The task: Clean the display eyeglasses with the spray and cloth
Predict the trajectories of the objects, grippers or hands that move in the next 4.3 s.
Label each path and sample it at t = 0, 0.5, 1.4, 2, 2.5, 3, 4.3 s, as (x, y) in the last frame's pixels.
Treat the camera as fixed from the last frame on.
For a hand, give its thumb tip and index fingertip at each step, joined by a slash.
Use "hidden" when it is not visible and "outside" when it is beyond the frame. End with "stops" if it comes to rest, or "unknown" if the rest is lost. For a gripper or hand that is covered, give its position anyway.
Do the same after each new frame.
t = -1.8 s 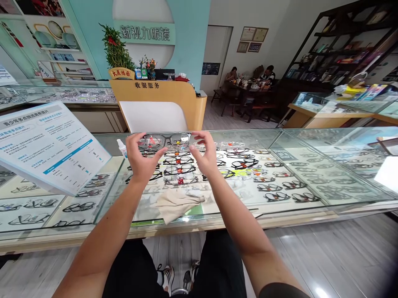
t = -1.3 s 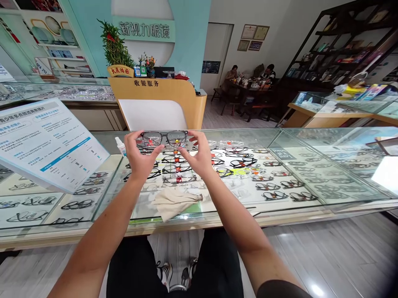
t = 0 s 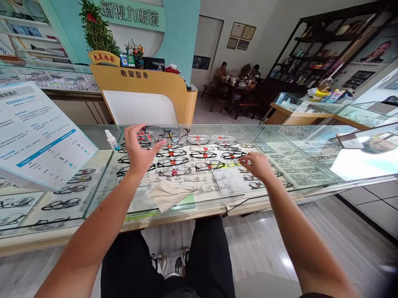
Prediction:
dark gray-framed eyeglasses: (165, 135) (165, 135) (155, 130) (154, 130) (146, 69) (163, 61) (171, 72)
left hand: (166, 140)/(145, 125) (166, 141)/(145, 125) (155, 135)/(132, 124) (155, 135)/(132, 122) (149, 92)/(94, 47) (148, 86)/(108, 21) (161, 90)/(133, 47)
right hand: (240, 162)/(238, 161) (236, 155)/(235, 154) (171, 137)/(175, 126) (166, 137)/(172, 122) (169, 94)/(184, 50) (185, 86)/(202, 40) (189, 92)/(200, 54)

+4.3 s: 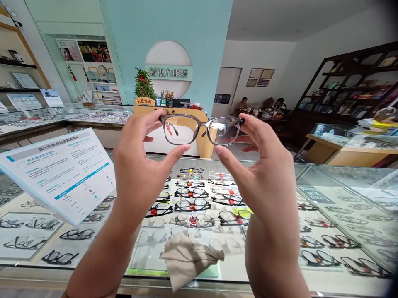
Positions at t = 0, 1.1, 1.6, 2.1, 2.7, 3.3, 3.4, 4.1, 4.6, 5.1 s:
left hand: (189, 145)/(169, 114) (192, 146)/(171, 114) (191, 143)/(169, 107) (198, 154)/(167, 107) (188, 142)/(160, 101) (192, 143)/(155, 103) (191, 142)/(155, 102) (205, 155)/(158, 106) (202, 152)/(157, 106) (202, 152)/(160, 108)
right hand: (219, 147)/(232, 114) (218, 148)/(236, 115) (217, 147)/(241, 111) (213, 143)/(236, 112) (209, 143)/(238, 106) (225, 142)/(244, 106) (238, 138)/(245, 105) (258, 126)/(242, 114) (261, 129)/(246, 120) (260, 125)/(245, 116)

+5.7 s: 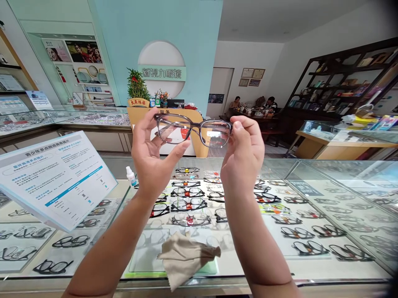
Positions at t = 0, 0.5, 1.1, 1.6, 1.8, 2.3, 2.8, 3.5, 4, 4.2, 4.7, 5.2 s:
dark gray-framed eyeglasses: (193, 131) (190, 137) (196, 150) (188, 125) (186, 131) (209, 160) (225, 179) (258, 207) (274, 220) (279, 225) stops
clear-framed eyeglasses: hidden hidden hidden hidden hidden hidden hidden hidden hidden (255, 185) (255, 185) outside
left hand: (193, 152)/(159, 108) (190, 150)/(167, 108) (198, 162)/(182, 111) (197, 143)/(190, 144) (192, 140)/(185, 139) (205, 163)/(199, 166) (221, 183)/(215, 184) (284, 223)/(281, 223) (281, 222)/(275, 217) (278, 209)/(271, 209) (268, 207)/(265, 208) (385, 186)/(364, 187)
right hand: (237, 122)/(229, 119) (224, 126)/(214, 127) (200, 149)/(199, 158) (191, 140)/(188, 141) (191, 145)/(183, 147) (285, 184)/(281, 183) (316, 213)/(335, 214) (315, 213)/(333, 213) unknown

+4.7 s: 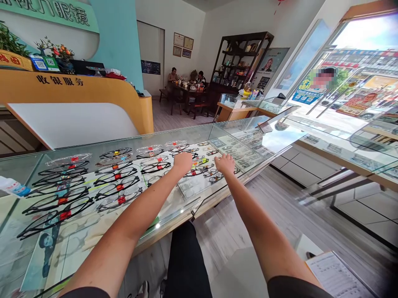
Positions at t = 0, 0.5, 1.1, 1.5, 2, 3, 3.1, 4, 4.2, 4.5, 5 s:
clear-framed eyeglasses: (180, 150) (225, 118) (80, 155) (93, 156) (99, 157) (109, 151) (109, 151) (109, 149) (111, 150) (114, 148) (115, 146)
small white spray bottle: (12, 186) (12, 186) (12, 186) (12, 186) (12, 186) (12, 186) (12, 186) (12, 186) (12, 186) (7, 185) outside
left hand: (190, 163)/(189, 165) (215, 128)/(210, 132) (76, 153)/(77, 158) (88, 161)/(93, 160) (95, 161)/(100, 160) (100, 164)/(102, 163) (97, 163)/(100, 163) (95, 162)/(101, 163) (78, 158)/(81, 160) (6, 171)/outside (22, 173)/(8, 180)
right hand: (216, 157)/(225, 154) (216, 157)/(225, 154) (212, 152)/(213, 149) (95, 162)/(104, 164) (98, 161)/(105, 167) (113, 157)/(117, 143) (118, 158)/(117, 143) (96, 173)/(93, 163) (97, 170)/(93, 161) (102, 166)/(99, 158) (104, 163)/(100, 156)

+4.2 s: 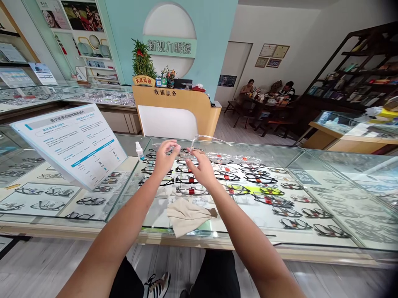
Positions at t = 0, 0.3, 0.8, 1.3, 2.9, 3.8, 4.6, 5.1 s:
clear-framed eyeglasses: (198, 147) (200, 146) (201, 144) (201, 143) (201, 145) (210, 143) (211, 143) (207, 146)
small white spray bottle: (139, 151) (138, 149) (137, 147) (160, 146) hidden (139, 153) stops
beige cleaning cloth: (188, 216) (188, 216) (188, 216) (188, 216) (188, 216) (189, 214) (197, 188) (181, 160)
left hand: (179, 146)/(178, 148) (143, 142)/(139, 139) (145, 145)/(139, 147) (151, 128)/(163, 147) unknown
right hand: (186, 159)/(184, 151) (190, 156)/(188, 150) (192, 155)/(189, 149) (191, 156)/(186, 150) (197, 153)/(190, 148) (206, 145)/(200, 142) (207, 145)/(201, 142) (212, 147)/(201, 144)

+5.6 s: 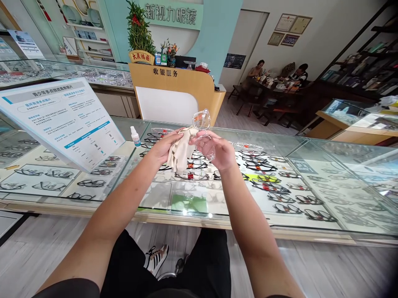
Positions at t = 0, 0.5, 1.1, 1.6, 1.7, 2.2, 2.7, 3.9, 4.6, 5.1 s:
clear-framed eyeglasses: (204, 132) (209, 133) (210, 135) (208, 137) (208, 137) (208, 140) (210, 137) (205, 134) (204, 133) (197, 130)
beige cleaning cloth: (181, 151) (187, 154) (194, 173) (187, 168) (191, 166) (185, 169) (185, 167) (177, 145) (179, 160) (185, 163)
left hand: (185, 135)/(188, 129) (186, 136)/(187, 132) (196, 142)/(195, 144) unknown
right hand: (211, 137)/(196, 136) (218, 136)/(202, 137) (222, 139)/(206, 140) (219, 140)/(204, 142) (219, 140)/(204, 142) (220, 143)/(204, 147) (219, 139)/(206, 142) (211, 135)/(199, 134) (207, 135)/(196, 135) (196, 138)/(191, 144)

